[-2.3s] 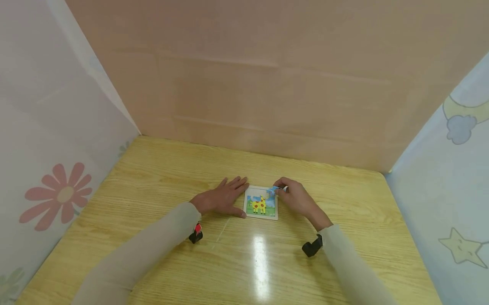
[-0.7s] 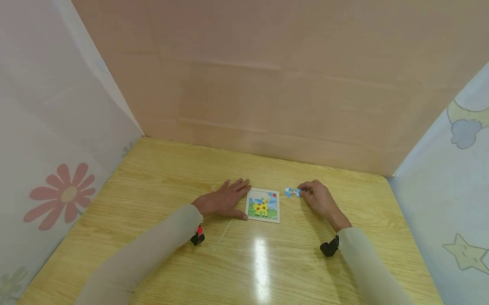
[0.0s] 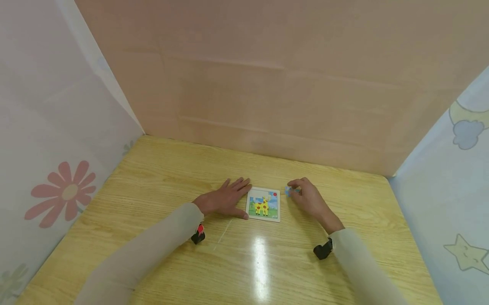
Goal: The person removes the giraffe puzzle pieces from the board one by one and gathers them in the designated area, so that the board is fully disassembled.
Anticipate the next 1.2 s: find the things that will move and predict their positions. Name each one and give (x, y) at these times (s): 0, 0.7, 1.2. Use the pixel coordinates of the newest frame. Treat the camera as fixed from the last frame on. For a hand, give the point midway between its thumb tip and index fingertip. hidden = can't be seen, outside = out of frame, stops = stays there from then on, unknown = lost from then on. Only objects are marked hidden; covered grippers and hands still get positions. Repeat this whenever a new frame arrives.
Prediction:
right hand: (293, 190) (275, 203) (273, 203)

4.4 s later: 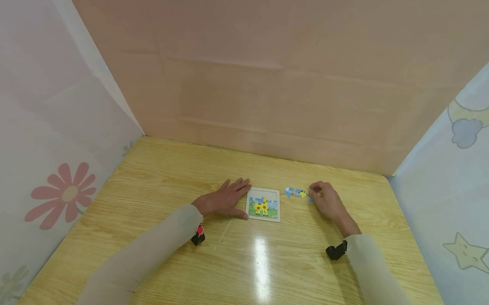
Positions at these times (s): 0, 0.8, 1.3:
right hand: (314, 190) (269, 202) (260, 205)

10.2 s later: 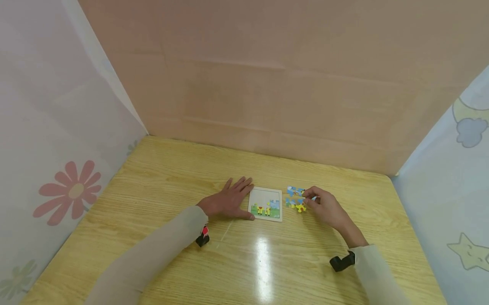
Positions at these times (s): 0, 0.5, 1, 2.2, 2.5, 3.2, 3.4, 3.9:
right hand: (309, 201) (311, 202) (310, 200) (288, 201) (283, 205) (282, 208) (281, 207) (279, 211)

